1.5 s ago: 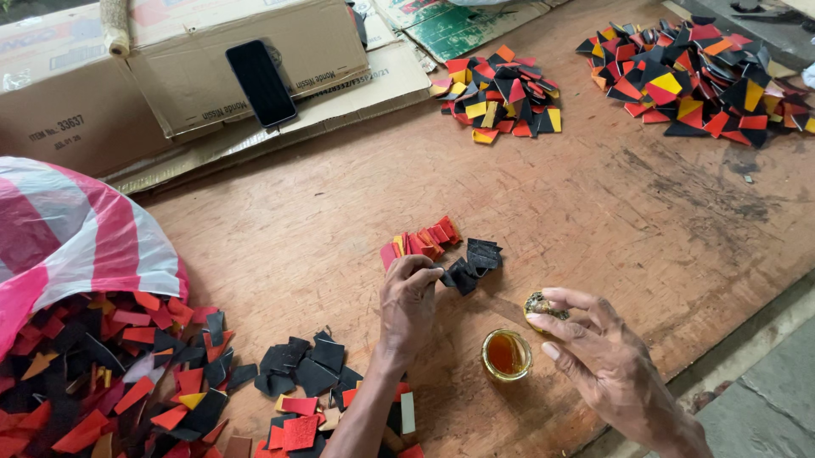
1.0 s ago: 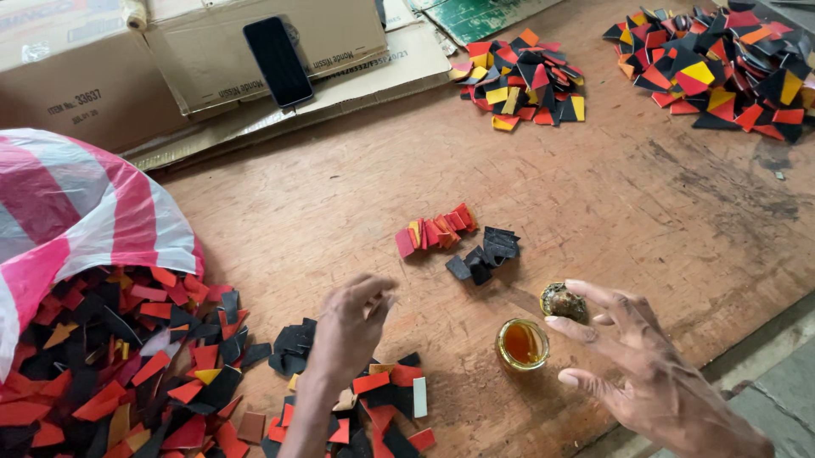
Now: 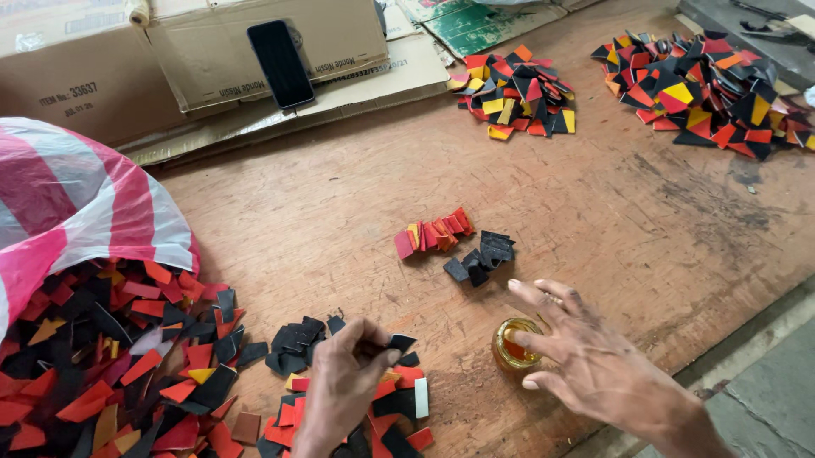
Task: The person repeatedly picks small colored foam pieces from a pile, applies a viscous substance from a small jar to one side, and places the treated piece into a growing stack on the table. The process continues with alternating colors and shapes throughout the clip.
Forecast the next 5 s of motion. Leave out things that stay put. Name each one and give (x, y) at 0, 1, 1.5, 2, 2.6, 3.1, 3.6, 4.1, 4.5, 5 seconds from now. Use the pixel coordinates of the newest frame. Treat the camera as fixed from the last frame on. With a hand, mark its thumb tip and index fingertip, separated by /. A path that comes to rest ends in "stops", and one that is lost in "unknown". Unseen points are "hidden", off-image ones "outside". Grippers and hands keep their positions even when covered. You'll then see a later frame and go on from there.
black foam piece: (400, 343) (479, 360) (468, 343) (448, 303) (462, 272) stops
black foam piece: hidden hidden hidden hidden hidden hidden (344, 337) (427, 336) (445, 334) (478, 361)
left hand: (394, 355)/(384, 349) (462, 355)/(466, 332) (453, 345)/(455, 322) (436, 319)/(434, 308) (447, 302)/(460, 285) (348, 336)/(329, 320) (371, 329)/(357, 329) (431, 355)/(443, 330) (440, 345)/(438, 313) (465, 359)/(467, 334)
right hand: (525, 380)/(515, 340) (506, 403)/(492, 328) (492, 415)/(470, 366) (546, 335)/(543, 270) (579, 354)/(572, 296) (547, 391)/(532, 342) (548, 390)/(539, 350) (557, 398)/(545, 357) (560, 393)/(559, 350) (502, 401)/(488, 328)

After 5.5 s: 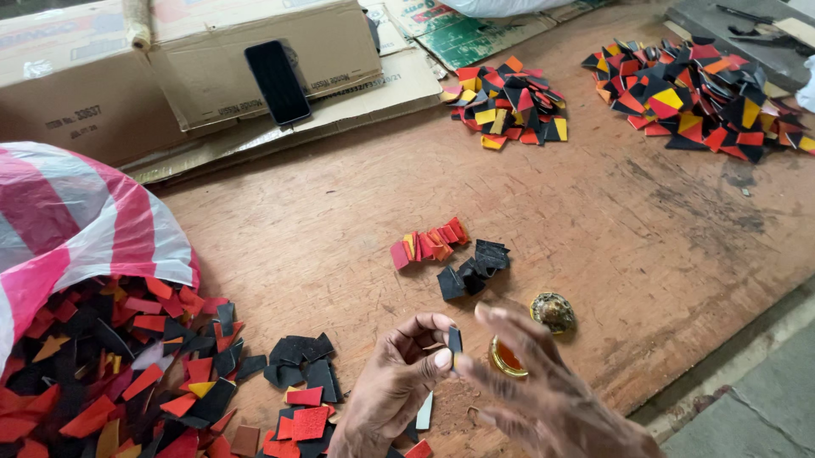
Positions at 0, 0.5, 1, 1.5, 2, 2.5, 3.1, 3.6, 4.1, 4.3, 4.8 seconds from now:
black foam piece: (455, 346) (439, 288) (442, 281) (442, 281) (442, 281) (442, 281) (442, 281) (442, 281) (442, 281) (442, 281) hidden
black foam piece: hidden hidden hidden hidden (388, 350) (402, 351) (441, 349) (456, 367) (439, 351) (450, 374) (444, 284)
black foam piece: hidden hidden hidden (286, 363) (321, 377) stops
left hand: (444, 353)/(449, 326) (426, 303)/(433, 296) (424, 308)/(436, 298) (337, 354)/(341, 332) (404, 365)/(376, 354) (408, 356)/(401, 376) (434, 354)/(432, 331) (448, 367)/(446, 343) (431, 354)/(432, 332) (442, 376)/(442, 350) (432, 299)/(436, 293)
right hand: (478, 416)/(462, 361) (542, 381)/(527, 338) (549, 375)/(533, 335) (547, 372)/(533, 326) (529, 390)/(509, 343) (536, 387)/(530, 353) (485, 412)/(458, 358) (480, 385)/(468, 333) (480, 432)/(450, 398) (493, 376)/(471, 331) (546, 350)/(541, 296)

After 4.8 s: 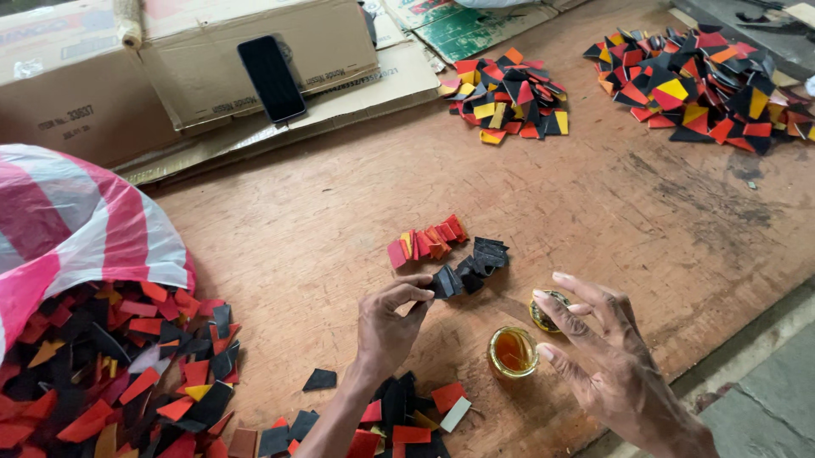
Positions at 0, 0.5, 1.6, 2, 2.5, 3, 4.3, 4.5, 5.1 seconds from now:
black foam piece: hidden hidden (390, 397) (432, 382) (445, 380) (437, 369) (443, 362) (442, 353) (440, 364)
left hand: (428, 299)/(433, 293) (420, 311)/(431, 300) (396, 403)/(384, 387) (424, 379)/(423, 359) (437, 375)/(439, 357) (431, 372)/(430, 344) stops
right hand: (544, 352)/(538, 297) (530, 396)/(517, 343) (575, 394)/(564, 348) (486, 453)/(472, 374) (471, 437)/(455, 382) (477, 410)/(455, 375) (478, 443)/(454, 395) (471, 443)/(455, 387) (469, 428)/(439, 392)

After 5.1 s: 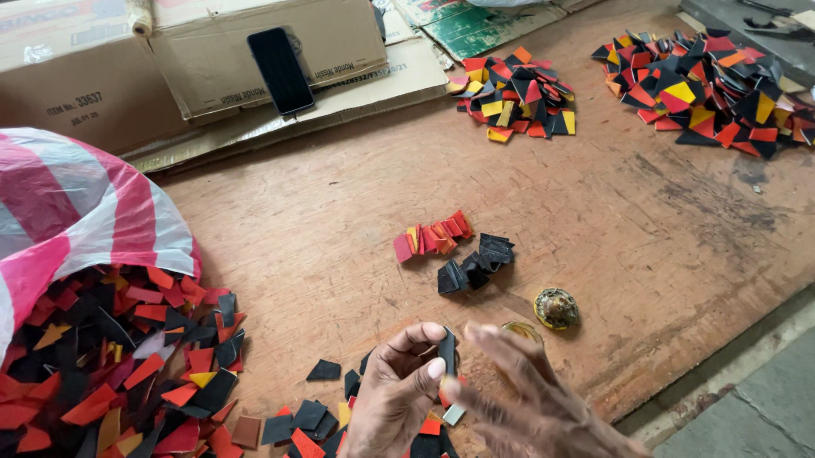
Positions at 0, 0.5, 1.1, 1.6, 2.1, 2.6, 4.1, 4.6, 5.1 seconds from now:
black foam piece: (447, 358) (430, 309) (442, 284) (436, 289) stops
black foam piece: hidden hidden hidden (383, 367) (391, 353) (413, 354) (455, 373) (443, 366) (430, 340)
left hand: (441, 363)/(440, 334) (424, 321)/(428, 322) (433, 302)/(440, 296) (378, 362)/(377, 344) (387, 362)/(387, 344) (426, 361)/(411, 348) (448, 370)/(447, 353) (437, 363)/(438, 346) (423, 354)/(419, 331)
right hand: (475, 421)/(448, 383) (538, 361)/(526, 302) (552, 379)/(543, 332) (519, 394)/(518, 351) (540, 397)/(537, 354) (561, 385)/(571, 335) (480, 415)/(472, 349) (483, 433)/(465, 422) (510, 352)/(502, 295)

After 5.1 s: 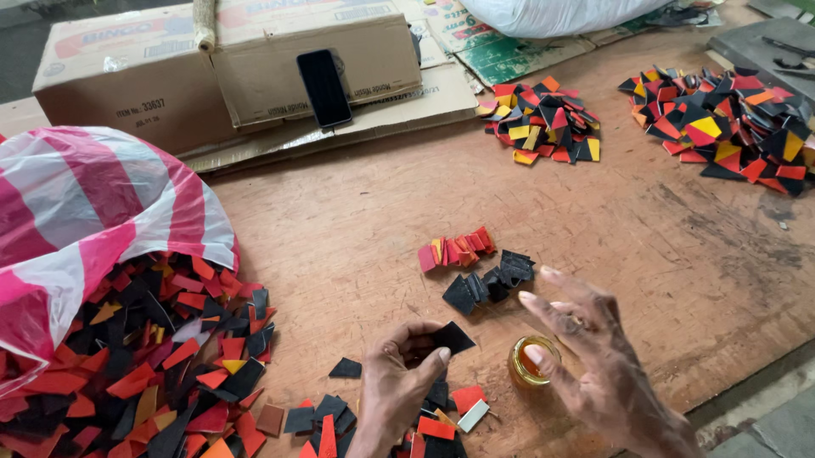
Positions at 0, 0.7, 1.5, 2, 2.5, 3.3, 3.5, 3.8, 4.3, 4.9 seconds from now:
black foam piece: (452, 340) (459, 341) (453, 344) (467, 352) (467, 354) (457, 320) (460, 293) stops
left hand: (445, 353)/(442, 330) (453, 348)/(454, 342) (447, 351)/(449, 344) (459, 360)/(462, 352) (461, 364)/(466, 353) (446, 326)/(450, 315) (454, 299)/(457, 295) (440, 307)/(454, 290) (416, 377)/(416, 349) (403, 378)/(414, 362)
right hand: (531, 354)/(526, 297) (506, 407)/(491, 355) (562, 386)/(550, 357) (523, 399)/(503, 339) (505, 405)/(492, 340) (553, 356)/(547, 292) (562, 356)/(564, 293) (571, 362)/(571, 302) (527, 384)/(548, 295) (540, 388)/(533, 357)

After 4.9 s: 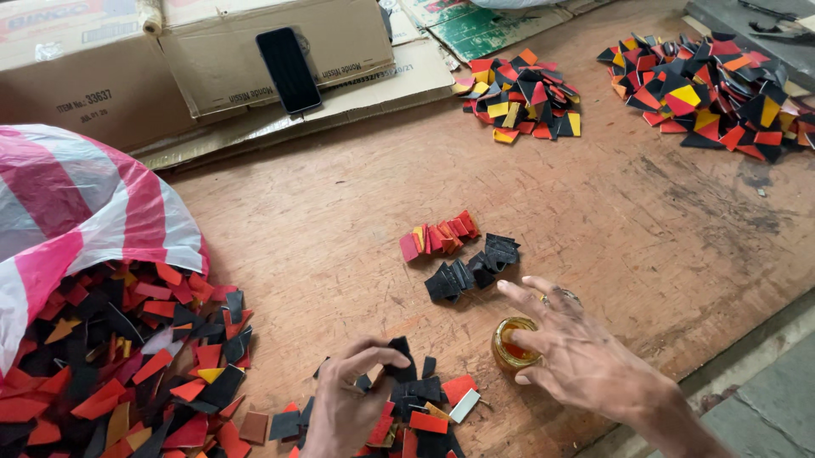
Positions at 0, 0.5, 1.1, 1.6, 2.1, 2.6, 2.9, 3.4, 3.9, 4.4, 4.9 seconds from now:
black foam piece: (400, 358) (419, 349) (427, 353) (468, 362) (460, 357) (451, 350) (436, 299) (434, 290) stops
black foam piece: (329, 372) (329, 372) (329, 372) (329, 372) (329, 372) (329, 372) (329, 372) (329, 372) (330, 374) (383, 361) (443, 365)
left hand: (388, 380)/(399, 364) (428, 372)/(416, 338) (430, 360)/(405, 347) (463, 374)/(456, 348) (454, 368)/(449, 341) (444, 360)/(434, 331) (423, 312)/(429, 304) (409, 309)/(431, 300) (330, 388)/(320, 368) (388, 373)/(390, 360) (439, 364)/(436, 339)
right hand: (529, 381)/(521, 349) (556, 386)/(560, 341) (551, 394)/(560, 329) (496, 437)/(488, 355) (488, 442)/(477, 389) (489, 455)/(473, 415) (543, 413)/(531, 365) (565, 389)/(552, 343) (539, 393)/(524, 339) (539, 388)/(531, 347) (520, 432)/(516, 364)

